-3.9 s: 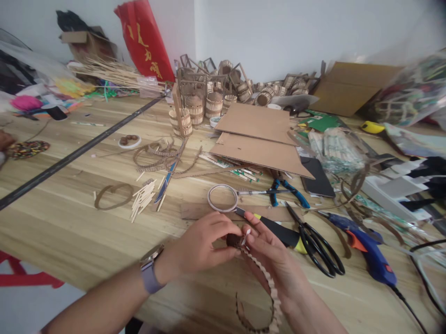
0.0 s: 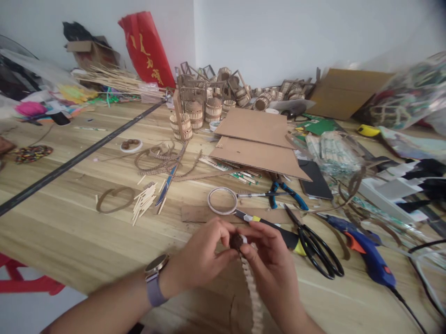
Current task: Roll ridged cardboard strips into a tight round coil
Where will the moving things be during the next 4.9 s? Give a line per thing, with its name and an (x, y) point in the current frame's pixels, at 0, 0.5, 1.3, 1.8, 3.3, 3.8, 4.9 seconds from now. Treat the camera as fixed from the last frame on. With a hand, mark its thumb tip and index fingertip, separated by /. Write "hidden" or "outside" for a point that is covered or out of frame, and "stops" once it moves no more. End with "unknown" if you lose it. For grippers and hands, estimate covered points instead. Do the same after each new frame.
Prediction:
small white tape backing piece: (244, 238) (247, 237) (239, 231) (237, 233) (236, 230) (237, 232) (239, 235)
left hand: (239, 249)/(225, 249) (242, 245)/(234, 236) (238, 233)/(226, 233) (236, 238)/(228, 238) (237, 234)/(228, 235) (237, 236)/(230, 237) (238, 238)/(228, 238)
right hand: (243, 242)/(249, 226) (247, 239)/(253, 229) (251, 237)/(258, 226) (246, 238)/(255, 222) (248, 238)/(255, 228) (248, 239)/(255, 234) (250, 238)/(253, 236)

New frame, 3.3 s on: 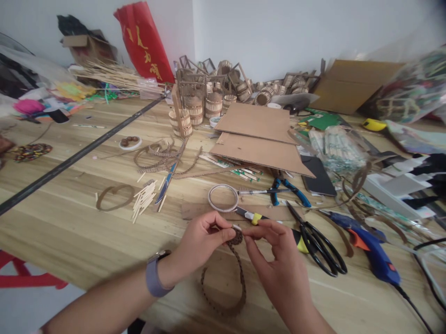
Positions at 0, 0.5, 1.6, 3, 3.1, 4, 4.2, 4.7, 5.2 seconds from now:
ridged cardboard strip coil: (236, 237) (237, 238) (238, 241) (243, 263) (243, 265) (229, 226) (229, 226) (235, 237) (237, 248)
small white tape backing piece: (238, 227) (239, 229) (240, 233) (252, 246) (252, 246) hidden hidden hidden hidden
left hand: (238, 231)/(230, 232) (238, 233)/(231, 235) (239, 236)/(229, 236) (250, 262)/(225, 243) (251, 265)/(225, 244) (234, 220)/(211, 222) (233, 220)/(209, 223) (237, 229)/(210, 228) (241, 240)/(210, 235)
right hand: (250, 236)/(257, 226) (250, 237)/(256, 231) (251, 236)/(255, 234) (263, 235)/(248, 228) (263, 238)/(245, 231) (243, 273)/(223, 266) (246, 272)/(233, 271) (245, 253)/(248, 259) (252, 251)/(266, 263)

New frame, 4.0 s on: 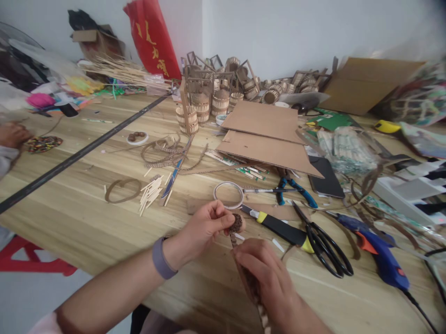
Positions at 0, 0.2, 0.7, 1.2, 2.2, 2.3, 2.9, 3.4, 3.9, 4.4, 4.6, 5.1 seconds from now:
ridged cardboard strip coil: (236, 223) (235, 223) (240, 233) (243, 244) (242, 250) (242, 250) (242, 236) (246, 229) (244, 229) (243, 230) (243, 231) (240, 228)
left hand: (241, 216)/(217, 218) (239, 216)/(215, 218) (244, 226)/(216, 224) (248, 236)/(216, 230) (245, 244)/(214, 236) (244, 245)/(214, 238) (236, 232)/(227, 247) (243, 232)/(244, 228) (241, 233)/(247, 233) (239, 232)/(248, 224) (245, 232)/(247, 225) (243, 227)/(240, 223)
right hand: (248, 268)/(229, 260) (251, 267)/(238, 266) (250, 249)/(253, 255) (258, 247)/(273, 259) (250, 249)/(264, 234) (247, 251)/(260, 225) (249, 239)/(252, 214) (252, 233)/(264, 220) (253, 234)/(260, 213) (247, 236)/(254, 216) (245, 236)/(259, 218) (258, 226)/(260, 224)

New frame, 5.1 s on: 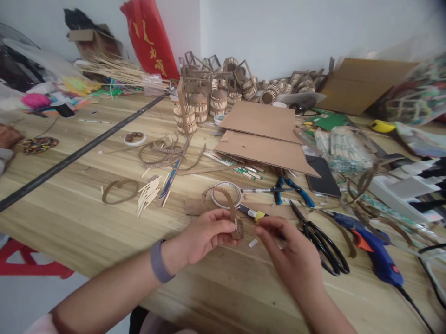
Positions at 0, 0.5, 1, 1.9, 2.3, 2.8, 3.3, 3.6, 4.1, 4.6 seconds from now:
ridged cardboard strip coil: (238, 228) (235, 223) (235, 217) (229, 218) (229, 221) (229, 221) (230, 222) (234, 225) (232, 217) (236, 228)
black scissors: (318, 239) (318, 239) (317, 239) (255, 249) (256, 248) (257, 249) (257, 250) (273, 245) (322, 238) (328, 244)
left hand: (241, 227)/(238, 223) (237, 220)/(234, 216) (237, 221)/(236, 209) (240, 223)/(235, 214) (242, 225)/(232, 217) (243, 226)/(234, 216) (243, 228)/(237, 214) (241, 225)/(234, 213) (242, 227)/(241, 217) (243, 239)/(248, 220)
right hand: (256, 225)/(258, 224) (267, 220)/(264, 222) (319, 245)/(319, 237) (240, 254)/(252, 229) (240, 255)/(252, 229) (243, 253)/(250, 235) (242, 252)/(251, 235) (261, 240)/(265, 231) (318, 233)/(324, 221) (259, 238)/(246, 216)

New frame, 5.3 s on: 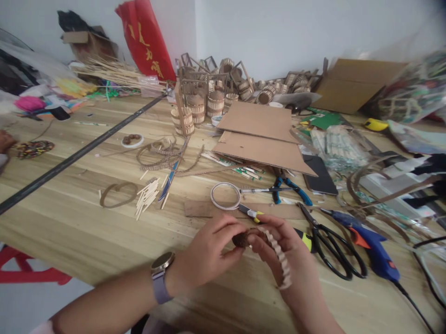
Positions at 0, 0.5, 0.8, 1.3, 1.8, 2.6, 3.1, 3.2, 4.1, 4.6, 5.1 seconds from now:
ridged cardboard strip coil: (241, 239) (242, 229) (244, 230) (243, 233) (243, 232) (240, 237) (243, 232) (246, 229) (239, 238) (244, 231) (243, 233)
left hand: (240, 243)/(249, 232) (242, 238)/(243, 216) (239, 234)/(244, 227) (243, 238)/(251, 236) (243, 237)/(246, 236) (237, 238)/(240, 240) (237, 237)/(245, 228) (241, 235)/(247, 224) (232, 241)/(241, 238) (242, 236)/(249, 227) (237, 235)/(244, 235)
right hand: (248, 235)/(256, 221) (251, 233)/(262, 216) (253, 233)/(264, 210) (253, 239)/(266, 208) (256, 235)/(260, 214) (252, 240)/(250, 215) (253, 236)/(260, 212) (256, 234)/(270, 207) (255, 239)/(259, 213) (254, 234)/(273, 205) (254, 235)/(269, 207)

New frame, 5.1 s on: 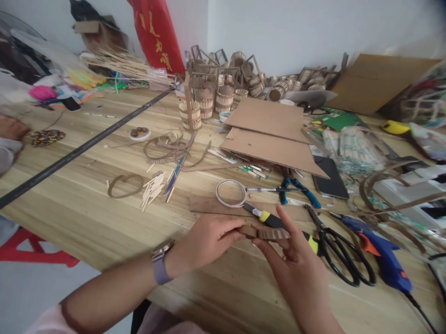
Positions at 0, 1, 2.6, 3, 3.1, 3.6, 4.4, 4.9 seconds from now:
ridged cardboard strip coil: (247, 231) (245, 235) (243, 233) (245, 239) (244, 240) (238, 247) (236, 252) (235, 252)
black scissors: (335, 247) (335, 247) (334, 249) (346, 268) (314, 274) (297, 270) (294, 272) (298, 274)
short plain brown cardboard strip: hidden hidden (339, 242) (370, 264) (336, 274) (317, 271) (311, 269) (314, 272)
left hand: (242, 233)/(249, 233) (249, 245)/(257, 226) (243, 225)/(251, 225) (249, 234)/(253, 231) (253, 239)/(254, 234) (252, 251)/(246, 244) (253, 258)/(247, 249) (251, 258)/(248, 250)
right hand: (259, 233)/(276, 207) (249, 235)/(263, 211) (344, 259)/(345, 243) (322, 262)/(315, 247) (301, 275)/(296, 249) (279, 275)/(283, 250) (279, 275)/(278, 252) (277, 271)/(280, 259)

